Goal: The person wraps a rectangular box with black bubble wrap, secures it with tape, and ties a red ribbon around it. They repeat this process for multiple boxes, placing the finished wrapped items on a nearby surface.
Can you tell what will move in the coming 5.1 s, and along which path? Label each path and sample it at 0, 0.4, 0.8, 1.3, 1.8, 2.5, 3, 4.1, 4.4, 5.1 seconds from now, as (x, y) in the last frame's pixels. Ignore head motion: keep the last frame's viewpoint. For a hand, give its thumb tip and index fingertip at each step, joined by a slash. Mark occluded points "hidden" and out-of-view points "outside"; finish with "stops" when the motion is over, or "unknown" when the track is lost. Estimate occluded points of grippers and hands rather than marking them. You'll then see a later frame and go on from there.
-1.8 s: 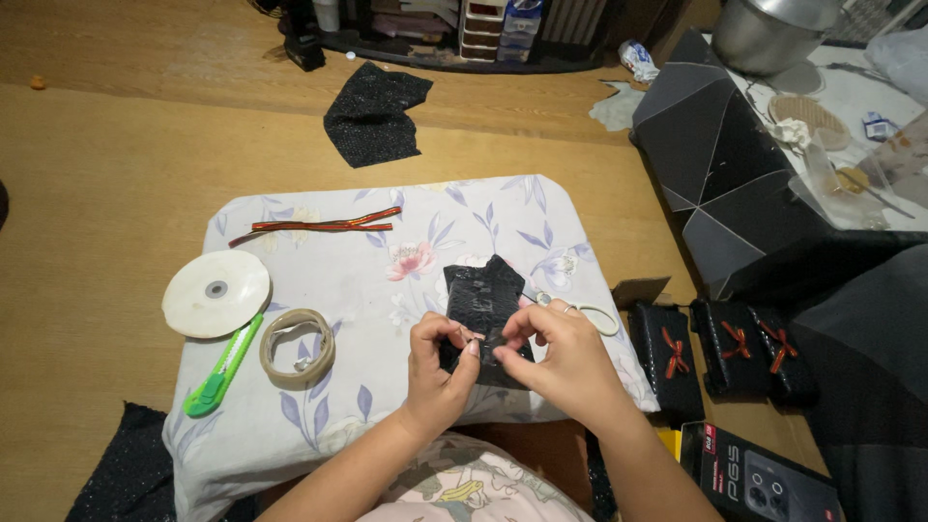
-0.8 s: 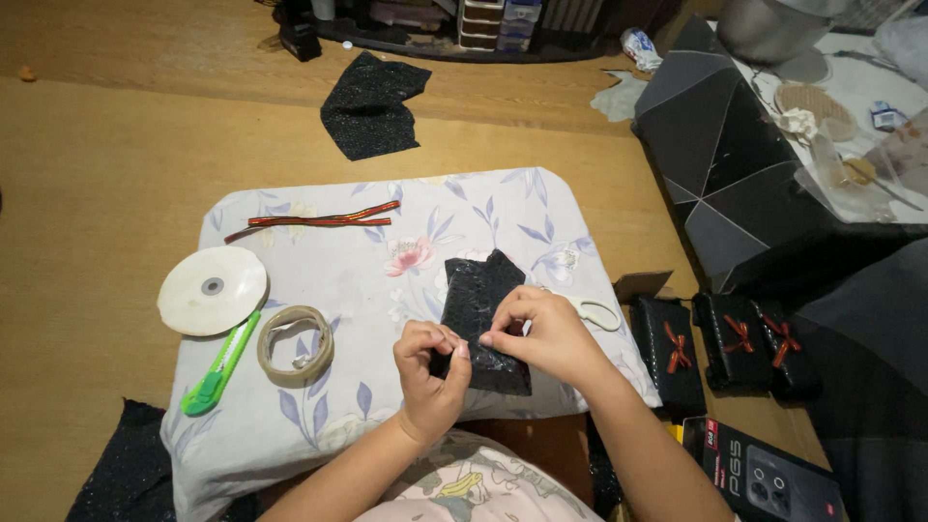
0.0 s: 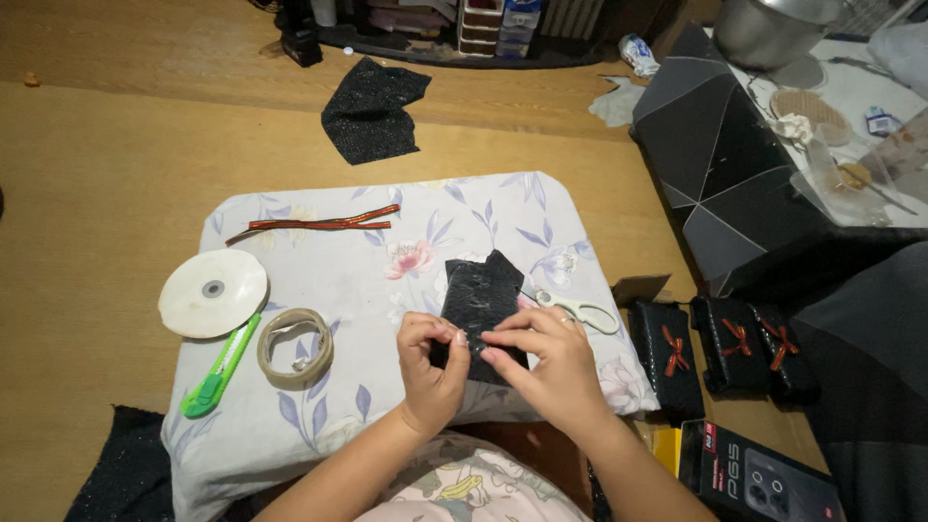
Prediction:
box wrapped in black bubble wrap: (480, 316) (471, 312) (463, 293) (456, 296) (451, 287) (453, 284) (458, 288) (459, 278) (462, 273) (460, 264)
left hand: (461, 336)/(440, 330) (432, 318)/(413, 306) (423, 309)/(408, 279) (405, 295)/(457, 266) (453, 345)/(492, 269) (478, 380)/(509, 301) (495, 371)/(505, 308) (443, 337)/(465, 305) (446, 327)/(467, 297) (445, 323)/(462, 295)
right hand: (489, 358)/(490, 339) (486, 405)/(488, 323) (502, 345)/(504, 315) (509, 341)/(537, 294) (524, 304)/(531, 276) (513, 344)/(511, 296) (518, 343)/(501, 299) (503, 330)/(491, 309) stops

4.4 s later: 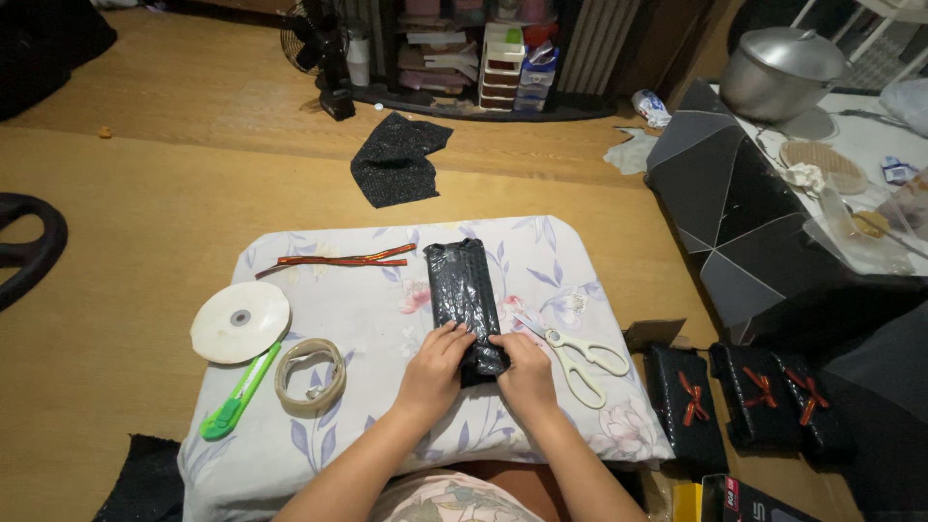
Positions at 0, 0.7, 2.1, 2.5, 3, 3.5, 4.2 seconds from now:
roll of clear tape: (310, 376) (310, 376) (378, 366) (388, 369) (364, 409) (332, 401) (346, 407)
white-handled scissors: (570, 352) (570, 352) (425, 329) (415, 326) (402, 321) (474, 369) (447, 381)
left hand: (450, 364)/(470, 334) (449, 359)/(465, 332) (391, 395)/(374, 331) (402, 392)/(384, 337) (394, 401)/(400, 351) (358, 384)/(371, 336) (381, 390)/(397, 347)
right hand: (509, 360)/(495, 340) (507, 365)/(493, 345) (434, 374)/(450, 341) (421, 348)/(439, 333) (409, 340)/(426, 328) (500, 427)/(500, 373) (479, 435)/(482, 393)

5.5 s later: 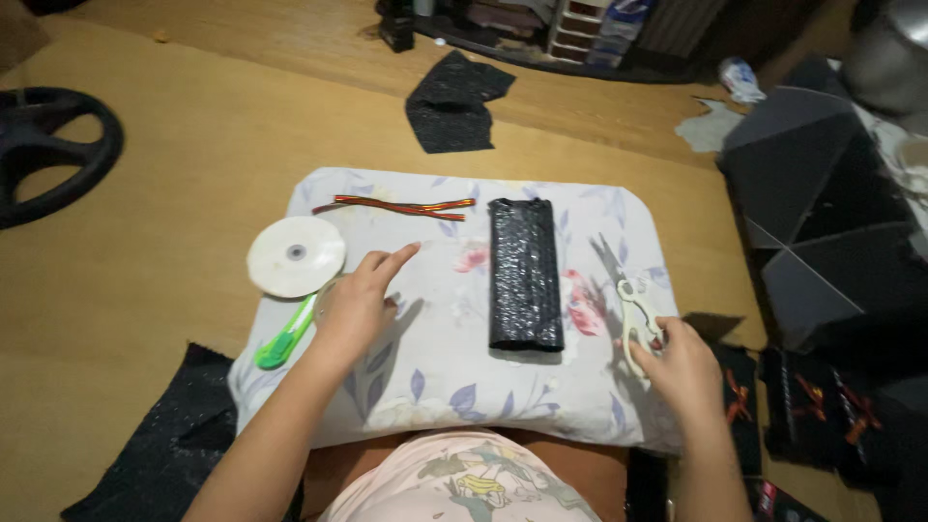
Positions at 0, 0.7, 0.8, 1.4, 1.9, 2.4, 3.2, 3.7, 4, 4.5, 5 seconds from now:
box wrapped in black bubble wrap: (523, 276) (523, 276) (523, 276) (523, 276) (551, 302) (568, 330) (561, 374) (561, 375) (561, 368) (563, 375) (564, 405)
roll of clear tape: (339, 303) (365, 323) stops
white-handled scissors: (629, 302) (677, 348) stops
left hand: (388, 304)/(411, 249) (498, 370)/(517, 316) (503, 373)/(524, 320) (478, 323)/(495, 294) (498, 308)/(510, 270) (508, 340)/(512, 310) (531, 400)/(509, 378) (544, 382)/(521, 363) (543, 355)/(513, 328) (540, 357)/(528, 343) (537, 421)/(557, 410)
right hand: (624, 344)/(655, 323) (543, 339)/(541, 311) (537, 330)/(538, 308) (582, 336)/(617, 299) (596, 334)/(665, 284) (615, 359)/(726, 329) (578, 406)/(691, 347) (581, 386)/(710, 367) (582, 367)/(710, 343) (581, 366)/(691, 328) (578, 395)/(606, 347)

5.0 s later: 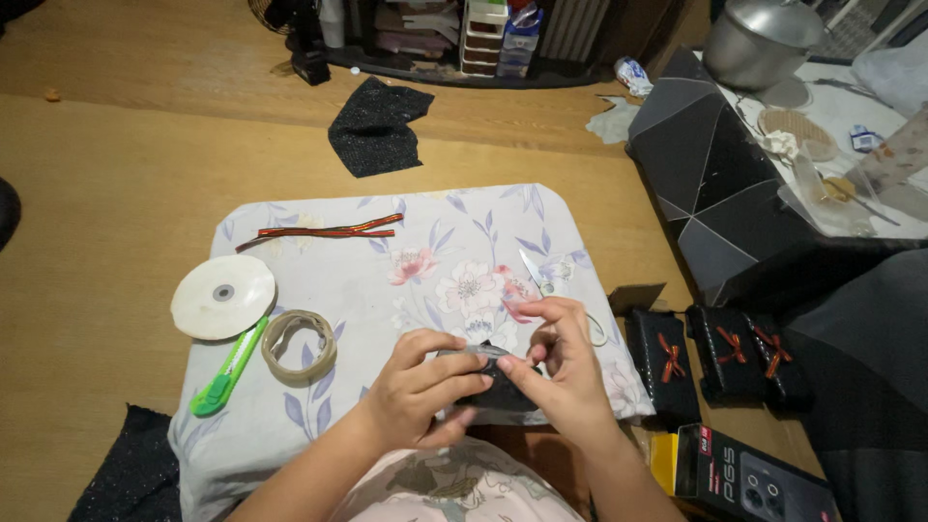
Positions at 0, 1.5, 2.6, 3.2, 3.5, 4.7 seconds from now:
box wrapped in black bubble wrap: (489, 377) (469, 327) (464, 328) (471, 333) (471, 334) (465, 339)
left hand: (467, 398)/(479, 382) (453, 366)/(476, 346) (464, 365)/(488, 349) (485, 377)/(491, 351) (485, 380)/(489, 355) (471, 383)/(465, 359)
right hand: (502, 367)/(517, 317) (520, 342)/(520, 335) (514, 366)/(519, 370) (511, 371)/(511, 370) (509, 368)/(515, 355) (508, 354)/(509, 345)

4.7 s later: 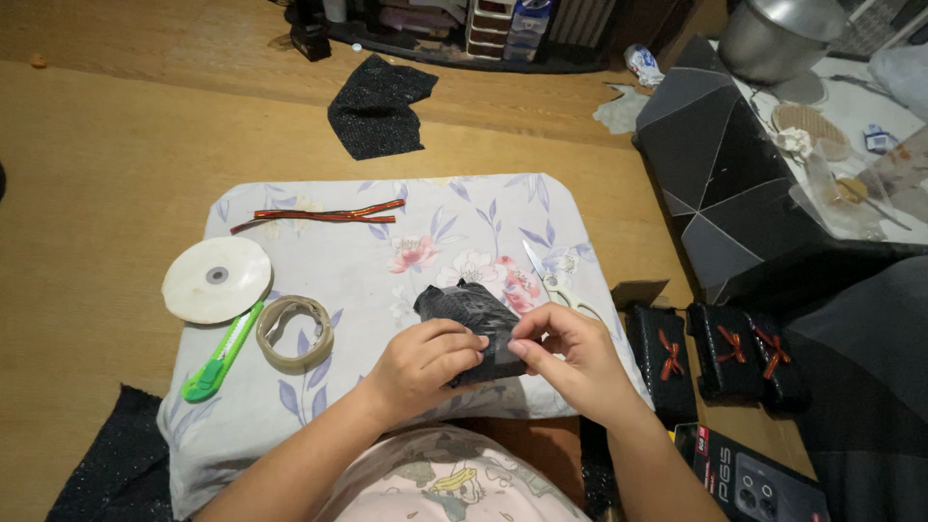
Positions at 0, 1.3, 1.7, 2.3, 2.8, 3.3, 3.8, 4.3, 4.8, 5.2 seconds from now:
box wrapped in black bubble wrap: (473, 332) (475, 338) (474, 337) (473, 336) (470, 322) (470, 305) (450, 281) (458, 290) (473, 273) (473, 273)
white-handled scissors: (557, 293) (557, 293) (557, 293) (557, 293) (557, 293) (557, 293) (557, 293) (557, 293) (546, 260) (554, 298)
left hand: (478, 377)/(473, 353) (467, 378)/(469, 369) (467, 380)/(464, 371) (461, 389)/(489, 375) (461, 376)/(488, 367) (461, 353)/(479, 332) (386, 273)/(378, 265) (406, 294)/(383, 257) (380, 273)/(374, 247) (326, 348)/(311, 310)
right hand: (515, 349)/(517, 339) (502, 349)/(505, 346) (491, 346)/(498, 342) (494, 335)/(489, 329) (500, 353)/(491, 336) (514, 312)/(500, 308) (505, 295)/(525, 250) (509, 292)/(528, 264) (548, 299)/(560, 285) (571, 331)/(593, 320)

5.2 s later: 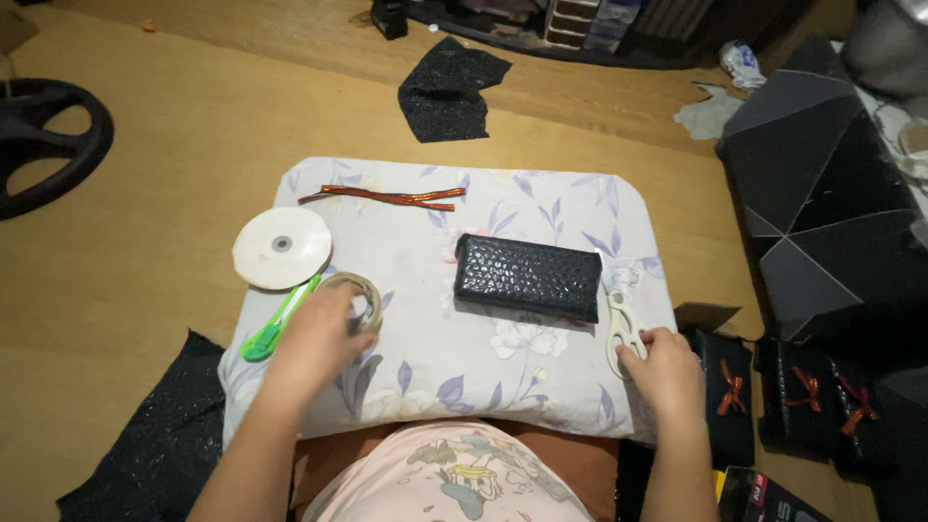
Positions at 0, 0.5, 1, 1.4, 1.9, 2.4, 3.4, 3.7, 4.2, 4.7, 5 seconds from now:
roll of clear tape: (348, 306) (420, 320) (465, 347) (465, 347) (455, 358) (431, 367) (415, 366) (411, 365) (402, 360) (408, 368) (412, 372)
white-handled scissors: (622, 326) (584, 320) (532, 291) (529, 290) (498, 298) (516, 296) (469, 326) (444, 305) (517, 364) (494, 366) (488, 365)
left hand: (370, 334)/(359, 295) (420, 353)/(419, 293) (459, 383)/(464, 311) (459, 385)/(469, 312) (464, 381)/(477, 317) (449, 369)/(461, 326) (431, 362)/(440, 307) (428, 359)/(447, 313) (413, 355)/(432, 307) (426, 368)/(451, 319) (430, 374)/(455, 323)
right hand: (621, 350)/(647, 340) (585, 339)/(581, 323) (497, 324)/(508, 306) (495, 326)/(510, 308) (486, 326)/(503, 308) (508, 342)/(530, 304) (459, 320)/(481, 310) (451, 312)/(476, 304) (528, 400)/(554, 366) (516, 408)/(535, 365) (511, 409)/(534, 369)

